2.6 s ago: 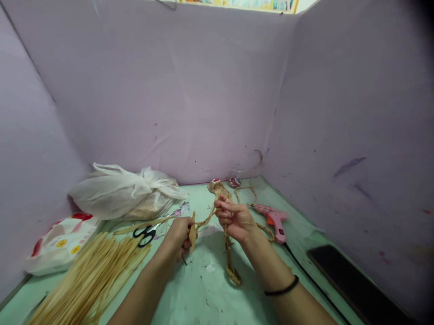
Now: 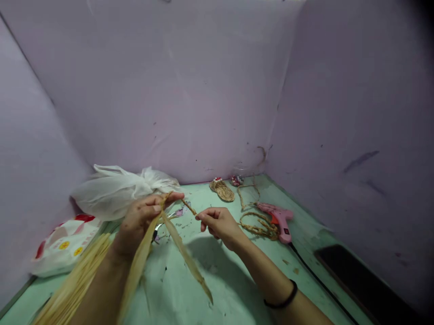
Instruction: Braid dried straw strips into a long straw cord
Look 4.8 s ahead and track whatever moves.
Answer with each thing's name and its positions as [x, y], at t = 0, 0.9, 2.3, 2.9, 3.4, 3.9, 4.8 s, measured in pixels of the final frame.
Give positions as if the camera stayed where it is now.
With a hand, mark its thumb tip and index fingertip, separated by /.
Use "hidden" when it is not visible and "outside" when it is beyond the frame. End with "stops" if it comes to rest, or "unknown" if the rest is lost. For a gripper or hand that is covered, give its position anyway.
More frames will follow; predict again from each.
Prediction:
braided straw cord: [191, 209] [207, 218] [205, 219] [213, 211] stops
left hand: [159, 207]/[162, 217] [190, 231]/[188, 236] [196, 224]/[199, 230] [212, 218]/[212, 222] [211, 213]/[210, 216] [210, 216]/[208, 219] [211, 217]/[211, 223]
right hand: [199, 213]/[198, 219] [211, 205]/[208, 204] [210, 222]/[213, 222] [216, 209]/[215, 212] [210, 206]/[214, 211] [218, 221]/[216, 220] [219, 208]/[221, 210]

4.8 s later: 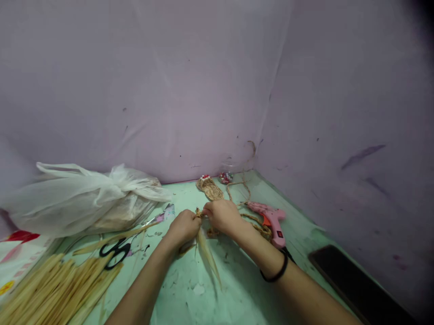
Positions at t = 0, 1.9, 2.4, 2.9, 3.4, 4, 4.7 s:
right hand: [205, 212]/[208, 213] [200, 225]/[199, 227] [197, 228]/[196, 225] [197, 226]/[192, 223] [198, 232]/[196, 227] [201, 229]/[199, 229] [202, 227]/[199, 227]

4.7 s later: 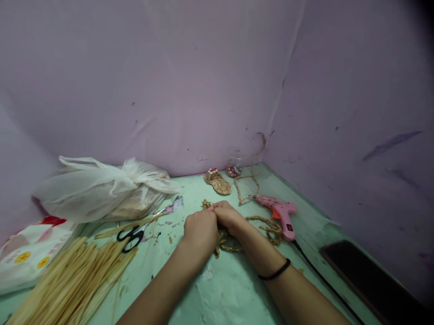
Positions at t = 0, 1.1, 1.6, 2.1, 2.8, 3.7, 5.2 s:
right hand: [210, 218]/[207, 217] [213, 218]/[212, 218] [196, 227]/[203, 224] [211, 208]/[207, 210] [208, 219]/[210, 218] [213, 220]/[212, 220] [246, 225]/[238, 230]

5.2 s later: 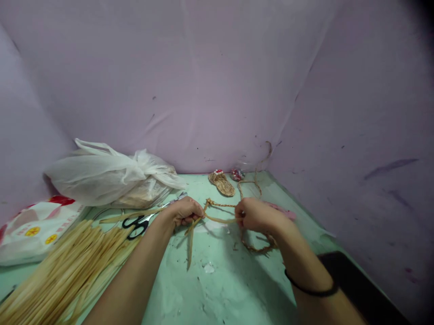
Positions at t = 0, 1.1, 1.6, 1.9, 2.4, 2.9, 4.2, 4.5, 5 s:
left hand: [203, 216]/[199, 216] [204, 219]/[204, 221] [205, 229]/[204, 230] [212, 228]/[207, 230] [209, 221]/[211, 223] [208, 224]/[207, 222] [206, 222]/[205, 223] [198, 221]/[195, 225] [119, 232]/[119, 231]
right hand: [249, 226]/[242, 229] [207, 218]/[208, 219] [210, 220]/[208, 218] [211, 222]/[210, 220] [212, 221]/[211, 221] [217, 221]/[213, 221] [209, 221]/[211, 224] stops

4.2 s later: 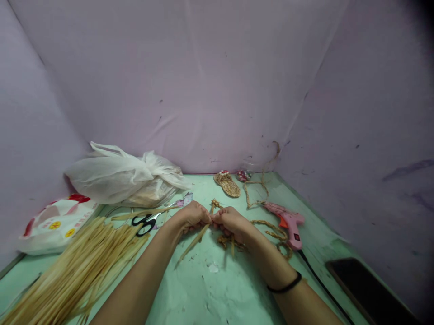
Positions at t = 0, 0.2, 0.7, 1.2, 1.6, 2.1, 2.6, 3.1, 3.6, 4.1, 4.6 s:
single dried straw strip: hidden hidden hidden hidden [183, 229] [201, 222] [204, 223] [206, 223] [200, 269] [223, 269] [228, 266]
left hand: [210, 222]/[210, 223] [202, 221]/[199, 225] [127, 229]/[128, 228] unknown

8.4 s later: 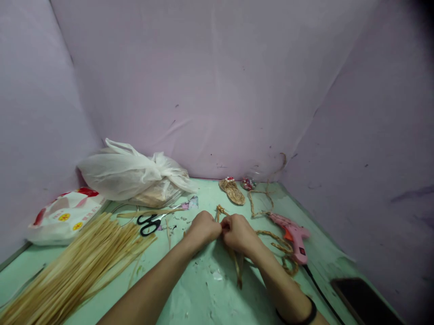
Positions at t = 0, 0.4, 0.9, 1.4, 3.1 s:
right hand: [226, 234]/[219, 235] [224, 235]/[222, 237] [236, 231]/[232, 231] [259, 228]/[254, 225] [220, 234]/[219, 232]

